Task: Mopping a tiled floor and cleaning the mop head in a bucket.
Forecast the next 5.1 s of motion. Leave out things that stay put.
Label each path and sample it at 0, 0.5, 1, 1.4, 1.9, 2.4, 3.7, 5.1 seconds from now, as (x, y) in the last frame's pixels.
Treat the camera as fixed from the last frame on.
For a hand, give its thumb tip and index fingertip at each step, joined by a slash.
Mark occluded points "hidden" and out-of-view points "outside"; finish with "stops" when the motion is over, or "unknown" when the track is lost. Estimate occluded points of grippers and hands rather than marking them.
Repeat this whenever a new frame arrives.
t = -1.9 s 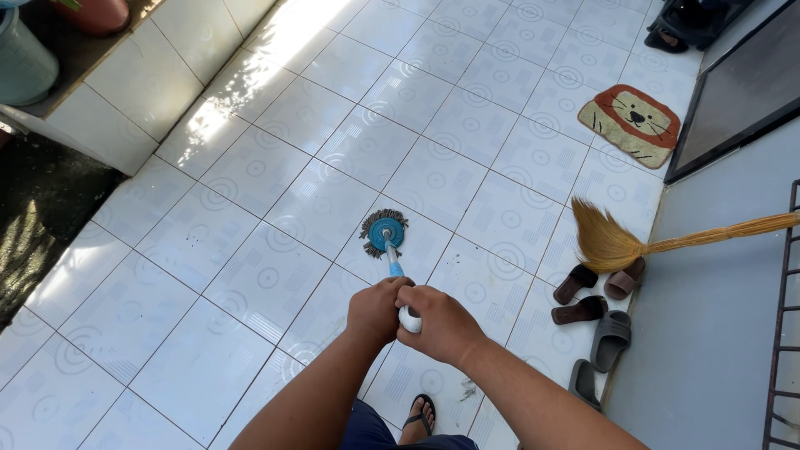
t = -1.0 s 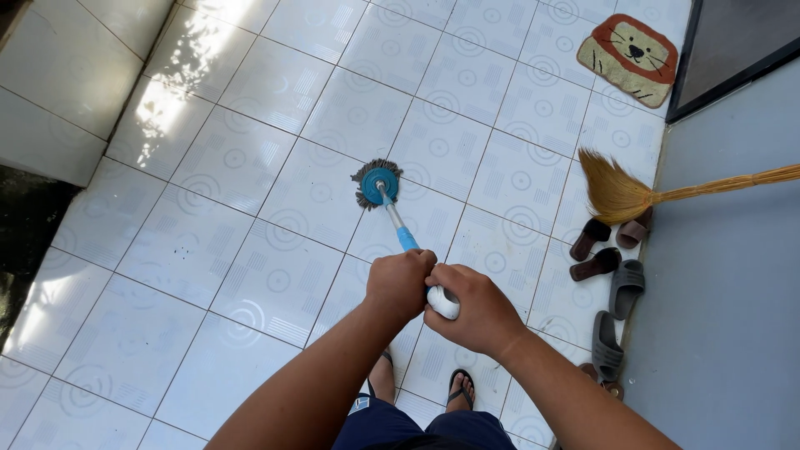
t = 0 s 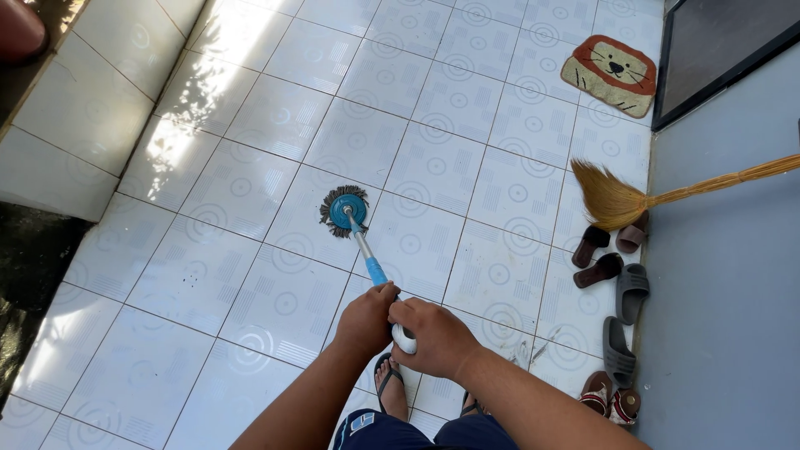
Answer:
blue spin mop: (364, 247) (438, 264) (455, 260) (400, 257) (329, 266) (302, 262) (458, 359) outside
left hand: (394, 315)/(394, 292) (466, 337)/(471, 304) (457, 342)/(464, 317) (404, 332)/(407, 305) (347, 334)/(346, 308) (336, 329)/(330, 310) (482, 410)/(480, 389) outside
right hand: (398, 350)/(398, 325) (460, 360)/(465, 335) (447, 360)/(450, 330) (396, 352)/(397, 326) (344, 368)/(342, 345) (336, 363)/(328, 338) outside/(481, 418) outside

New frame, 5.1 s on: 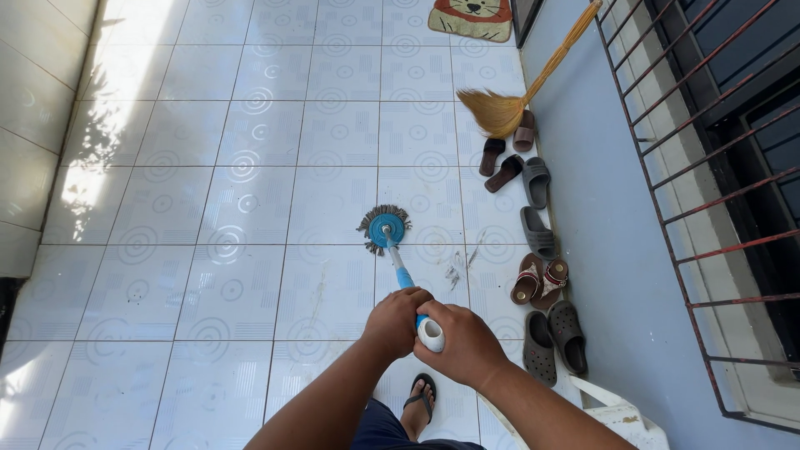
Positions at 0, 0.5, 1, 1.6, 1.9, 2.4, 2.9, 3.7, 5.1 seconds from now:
blue spin mop: (396, 260) (381, 260) (430, 259) (450, 260) (462, 258) (467, 252) (472, 251) (480, 250) (491, 182)
left hand: (425, 335)/(431, 309) (419, 335)/(425, 310) (440, 349)/(455, 320) (462, 349)/(477, 328) (461, 351)/(480, 328) (462, 338)/(484, 314) (466, 335)/(486, 311) (465, 337)/(488, 316) (458, 257)/(485, 243)
right hand: (418, 349)/(421, 317) (408, 350)/(411, 316) (429, 354)/(444, 334) (453, 355)/(469, 336) (455, 357)/(471, 336) (462, 343)/(477, 323) (463, 335)/(479, 317) (465, 335)/(482, 318) (449, 245)/(471, 228)

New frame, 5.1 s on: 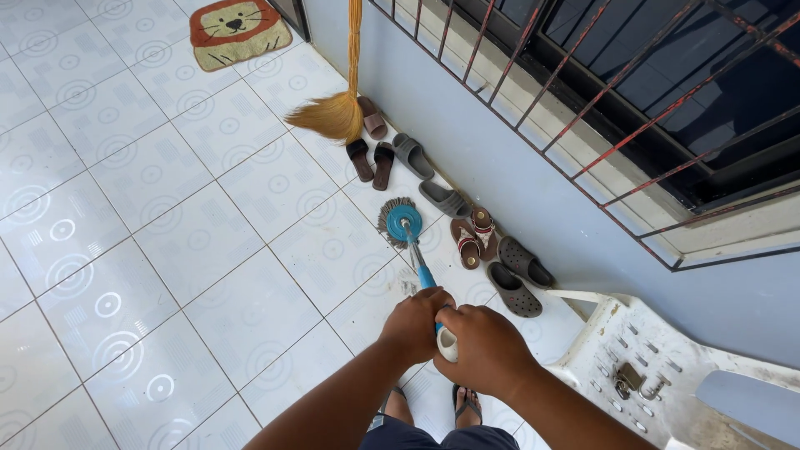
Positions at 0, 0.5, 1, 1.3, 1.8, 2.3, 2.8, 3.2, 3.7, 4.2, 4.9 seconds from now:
blue spin mop: (416, 255) (418, 250) (407, 255) (389, 274) (386, 283) (400, 269) (427, 272) (374, 286) (376, 246) (397, 194) (405, 185)
left hand: (441, 342)/(450, 309) (434, 344)/(442, 312) (416, 341)/(424, 311) (402, 358)/(411, 327) (411, 360)/(416, 331) (442, 349)/(447, 322) (438, 359)/(449, 334) (396, 361)/(401, 337) (406, 334)/(406, 287) (429, 252)/(423, 221) (443, 252)/(439, 226)
right hand: (438, 359)/(439, 321) (434, 371)/(436, 333) (417, 365)/(417, 326) (401, 390)/(402, 343) (413, 391)/(413, 349) (438, 381)/(437, 340) (433, 384)/(436, 343) (377, 401)/(381, 359) (408, 348)/(395, 318) (433, 253)/(421, 232) (458, 255)/(444, 239)

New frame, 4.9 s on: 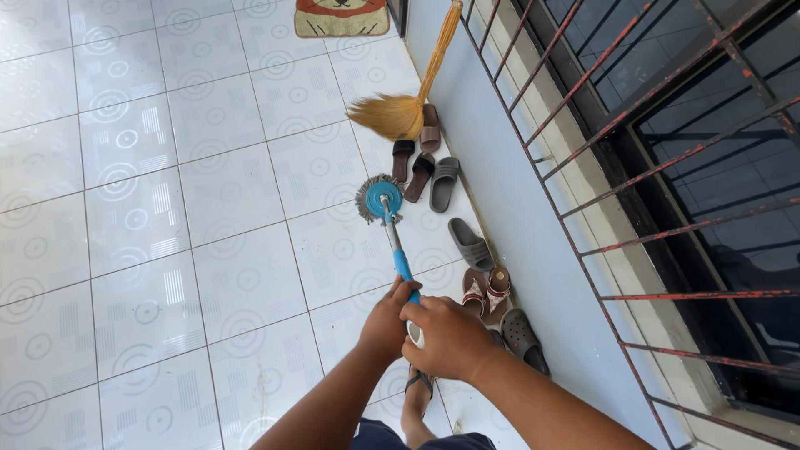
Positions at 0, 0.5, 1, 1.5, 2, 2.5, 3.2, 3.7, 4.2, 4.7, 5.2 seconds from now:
blue spin mop: (395, 241) (403, 228) (391, 239) (390, 269) (366, 247) (389, 266) (397, 265) (407, 307) (363, 270) (307, 384) (359, 361)
left hand: (412, 323)/(419, 295) (419, 299)/(428, 269) (412, 322)/(422, 288) (415, 342)/(419, 311) (364, 219)/(336, 197) (238, 365)/(265, 225) unknown
right hand: (409, 345)/(406, 319) (421, 313)/(415, 291) (419, 340)/(410, 314) (425, 370)/(413, 341) (447, 303)/(452, 277) (446, 282)/(443, 278) (472, 261)/(462, 254) (407, 285)/(421, 246) (412, 376)/(333, 219) (332, 388)/(360, 384) outside

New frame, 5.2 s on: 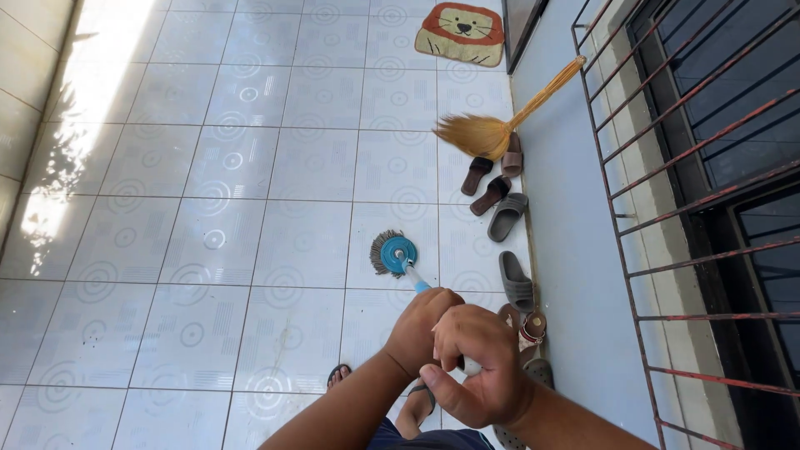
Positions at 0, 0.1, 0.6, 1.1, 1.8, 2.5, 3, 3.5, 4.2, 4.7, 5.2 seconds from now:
blue spin mop: (415, 278) (416, 280) (427, 294) (408, 300) (335, 262) (306, 274) (288, 269) (282, 266) (245, 264) (208, 264) (219, 266)
left hand: (465, 332)/(462, 312) (462, 334)/(461, 310) (476, 390)/(481, 359) (485, 406)/(494, 364) (368, 348)/(379, 326) (331, 362)/(343, 340) (321, 350)/(334, 324) (320, 350)/(328, 330) (298, 339)/(303, 322) (269, 326)/(269, 311) (287, 334)/(290, 324)
right hand: (434, 369)/(459, 365) (431, 362)/(459, 362) (454, 425)/(495, 430) outside (323, 336)/(331, 351) (280, 344)/(291, 367) (271, 333)/(284, 357) (276, 342)/(286, 359) (256, 327)/(267, 348) (226, 314)/(242, 333) (219, 325)/(238, 346)

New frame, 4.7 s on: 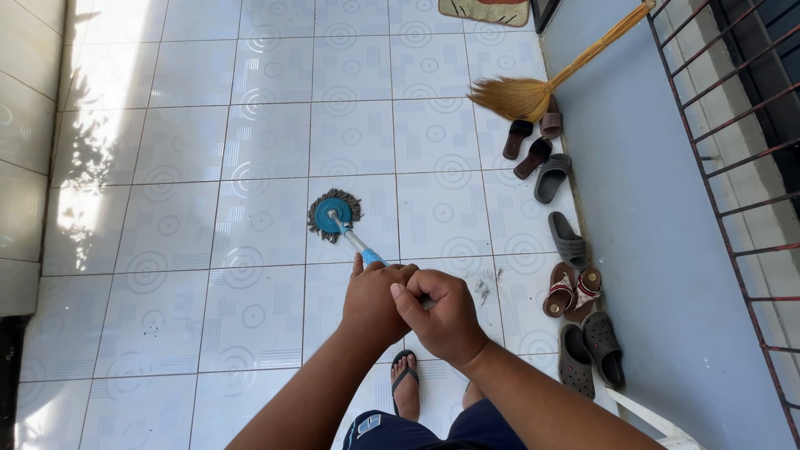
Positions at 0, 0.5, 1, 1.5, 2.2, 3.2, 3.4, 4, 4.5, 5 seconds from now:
blue spin mop: (356, 244) (373, 244) (435, 233) (442, 224) (452, 228) (616, 192) (627, 189) (613, 201) (523, 318) outside
left hand: (415, 301)/(410, 287) (434, 308)/(437, 298) (467, 324)/(472, 310) (456, 293)/(458, 280) (461, 314)/(464, 305) (629, 278)/(637, 265) (642, 276)/(650, 269) (620, 280)/(621, 260) (555, 397)/(548, 355) outside
right hand: (398, 290)/(414, 308) (403, 300)/(427, 319) (442, 314)/(463, 334) (434, 292)/(454, 309) (439, 311)/(462, 332) (633, 247)/(659, 270) (649, 247)/(676, 269) (634, 278)/(660, 292) (561, 424)/(587, 426) outside

